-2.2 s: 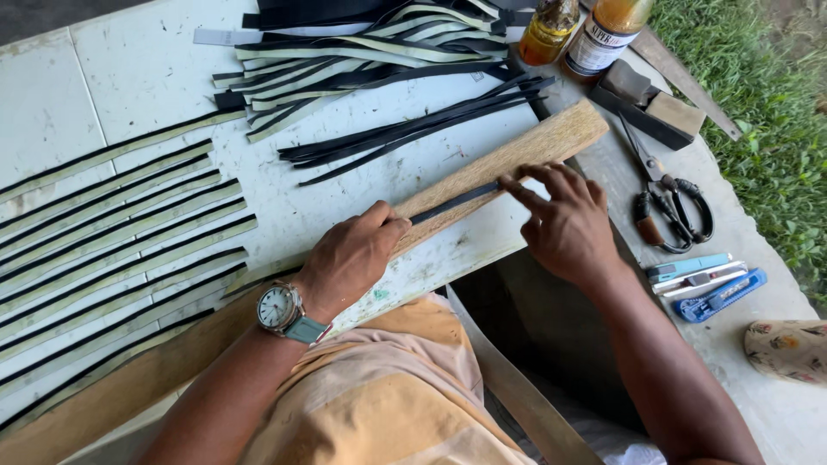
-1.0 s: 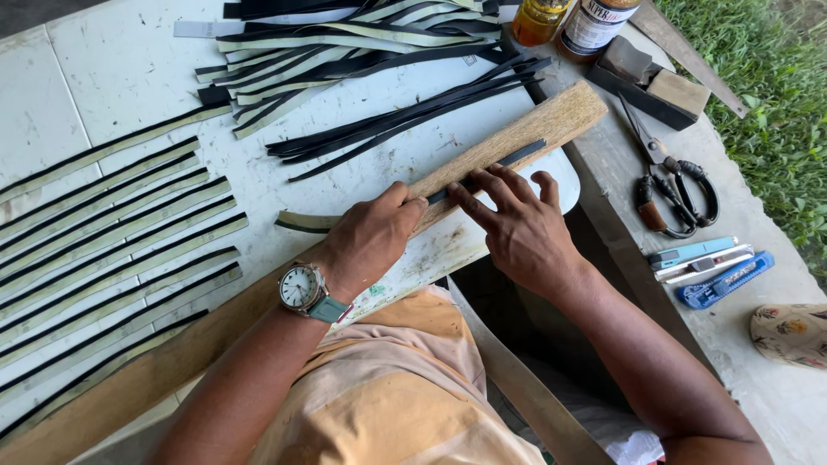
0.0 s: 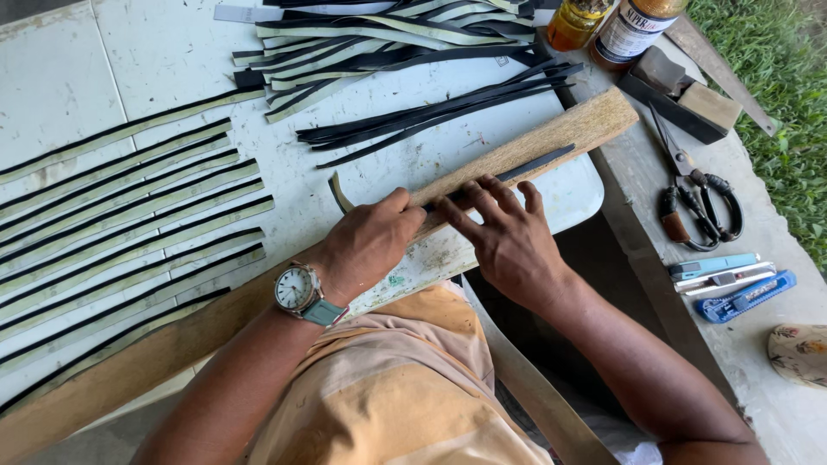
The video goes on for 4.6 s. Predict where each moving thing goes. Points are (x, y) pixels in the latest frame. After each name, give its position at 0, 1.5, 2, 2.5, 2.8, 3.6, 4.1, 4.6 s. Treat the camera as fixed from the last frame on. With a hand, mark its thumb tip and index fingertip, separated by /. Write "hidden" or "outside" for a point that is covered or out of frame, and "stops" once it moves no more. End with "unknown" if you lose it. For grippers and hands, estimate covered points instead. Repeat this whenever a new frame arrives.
black and cream strip: (433, 205) (436, 207) (492, 179) (488, 179) (481, 182) (467, 189) stops
left hand: (404, 225)/(410, 222) (370, 247)/(380, 232) (417, 219)/(422, 215) (395, 233)/(409, 220) (388, 238)/(398, 230) (345, 251)/(358, 240) (342, 254)/(350, 247) (331, 257)/(341, 249)
right hand: (482, 236)/(443, 197) (546, 174)/(533, 152) (493, 236)/(458, 196) (481, 242)/(441, 200) (466, 250)/(428, 205) (438, 253)/(400, 216) (420, 259)/(382, 223) (400, 263)/(360, 237)

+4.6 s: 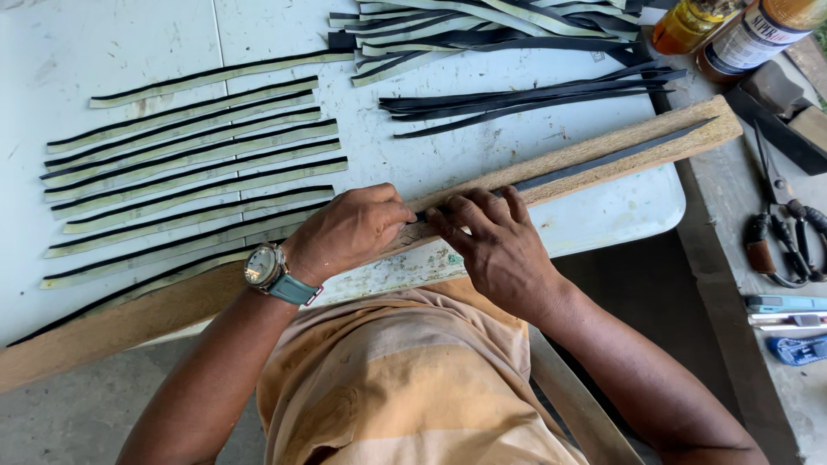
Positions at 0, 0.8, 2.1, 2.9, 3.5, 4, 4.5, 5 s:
black and cream strip: (556, 174) (541, 179) (576, 162) (510, 180) (536, 157) (513, 117) hidden hidden
left hand: (401, 224)/(411, 219) (414, 262)/(411, 216) (564, 222)/(561, 168) (389, 245)/(383, 213) (386, 181)/(393, 174) (363, 192)/(360, 188) (202, 107)/(242, 94) (251, 54)/(254, 55)
right hand: (467, 242)/(432, 210) (510, 236)/(509, 181) (672, 157)/(679, 112) (684, 135)/(677, 113) (746, 95)/(741, 81) (652, 90)/(669, 75) (420, 121)/(404, 100) (436, 137)/(423, 99)

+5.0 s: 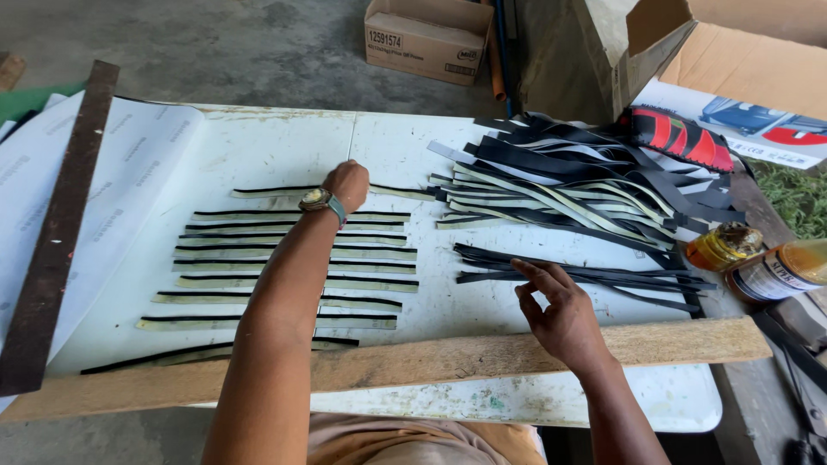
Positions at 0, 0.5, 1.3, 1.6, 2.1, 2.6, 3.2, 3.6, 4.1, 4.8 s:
black and cream strip: (329, 190) (325, 186) (490, 167) (409, 177) (423, 353) (457, 359) (478, 356) (475, 361) (481, 362) (485, 360)
left hand: (362, 187)/(363, 187) (349, 182)/(355, 180) (471, 148)/(485, 129) (367, 152)/(387, 137) (303, 350)/(304, 339) (373, 358)/(374, 343) (598, 345)/(607, 332) (600, 349)/(605, 332) (595, 348)/(608, 342) (598, 354)/(595, 348)
right hand: (518, 290)/(514, 259) (524, 288)/(519, 261) (539, 281)/(546, 221) (556, 319)/(538, 305) (580, 353)/(577, 347) (603, 347)/(596, 330) (633, 343)/(629, 326) (624, 344)/(623, 334) (652, 348)/(649, 324) (645, 378)/(643, 331)

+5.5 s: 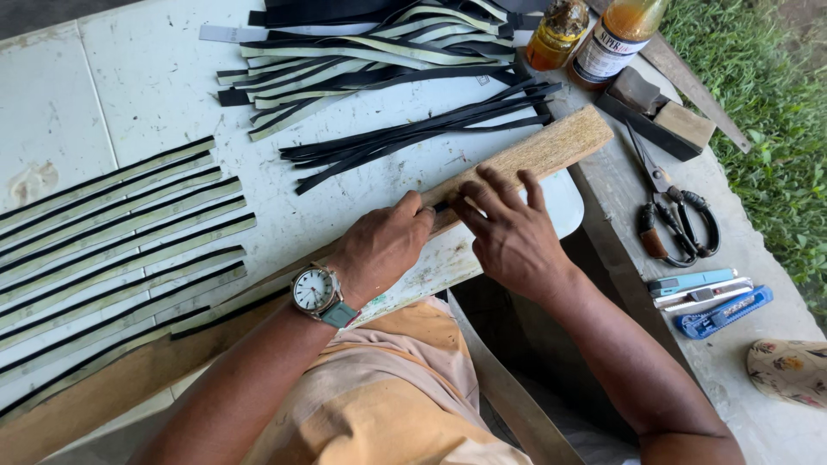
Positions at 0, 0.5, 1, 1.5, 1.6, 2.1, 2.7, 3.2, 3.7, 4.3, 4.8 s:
black and cream strip: (291, 284) (269, 294) (372, 245) (335, 268) (336, 267) (332, 270) (329, 270) (341, 270) (480, 196) (453, 204) (448, 206)
left hand: (415, 229)/(414, 229) (383, 250)/(384, 249) (355, 264)/(360, 262) (307, 292)/(323, 278) (305, 295)/(321, 278) (305, 293)/(316, 280) (300, 298)/(312, 283) (295, 305)/(307, 282) (454, 204)/(454, 206) (413, 224)/(424, 213) (415, 225)/(416, 221)
right hand: (478, 236)/(450, 197) (459, 256)/(426, 216) (433, 268)/(398, 227) (413, 278)/(369, 245) (404, 282)/(364, 246) (395, 279)/(344, 248) (443, 263)/(390, 227) (471, 217)/(469, 209) (540, 204)/(515, 168) (505, 233)/(467, 194) (492, 231)/(455, 197)

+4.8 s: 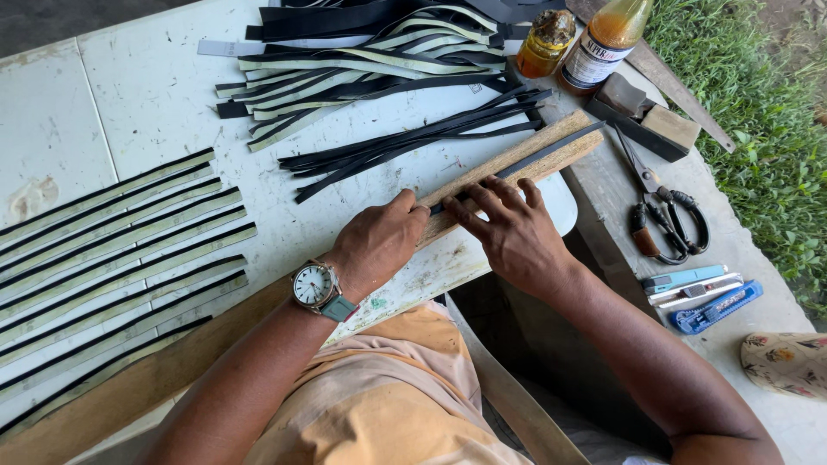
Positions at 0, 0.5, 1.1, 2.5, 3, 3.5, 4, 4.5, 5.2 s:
black and cream strip: (442, 207) (474, 189) (466, 191) (468, 195) (460, 199) (441, 217) (407, 233) (381, 246) (392, 224)
left hand: (409, 227)/(410, 222) (381, 239)/(395, 225) (361, 246)/(374, 236) (323, 275)/(334, 271) (348, 281)/(346, 246) (326, 266)/(321, 273) (369, 286)/(362, 257) (273, 336)/(261, 300) (264, 296)/(261, 288)
right hand: (486, 230)/(448, 197) (473, 242)/(433, 207) (444, 251)/(405, 217) (398, 266)/(360, 237) (434, 252)/(399, 217) (469, 254)/(434, 211) (415, 285)/(379, 243) (482, 247)/(456, 202) (529, 173)/(528, 160)

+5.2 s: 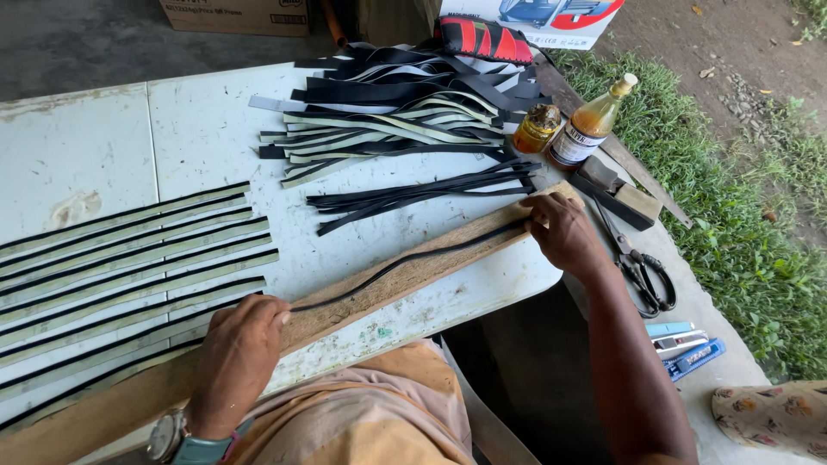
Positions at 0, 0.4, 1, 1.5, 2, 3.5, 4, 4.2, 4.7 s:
black and cream strip: (407, 258) (408, 198) (408, 202) (393, 200) hidden hidden hidden hidden hidden
black and cream strip: (119, 216) (119, 216) (119, 216) (119, 216) (119, 216) (28, 31) (270, 150) (268, 234) (320, 296)
left hand: (288, 315)/(285, 309) (274, 241)/(273, 235) (308, 219)/(300, 215) (277, 221)/(274, 214) (119, 247)/(133, 238) outside (267, 169)/(283, 142) (228, 236)/(244, 217) (242, 334)/(243, 320)
right hand: (527, 223)/(526, 212) (538, 177)/(534, 172) (481, 185)/(473, 172) (489, 168)/(478, 166) (419, 173)/(406, 159) (346, 189)/(343, 153) (363, 215)/(343, 214) (426, 240)/(408, 227) (449, 249)/(438, 238)

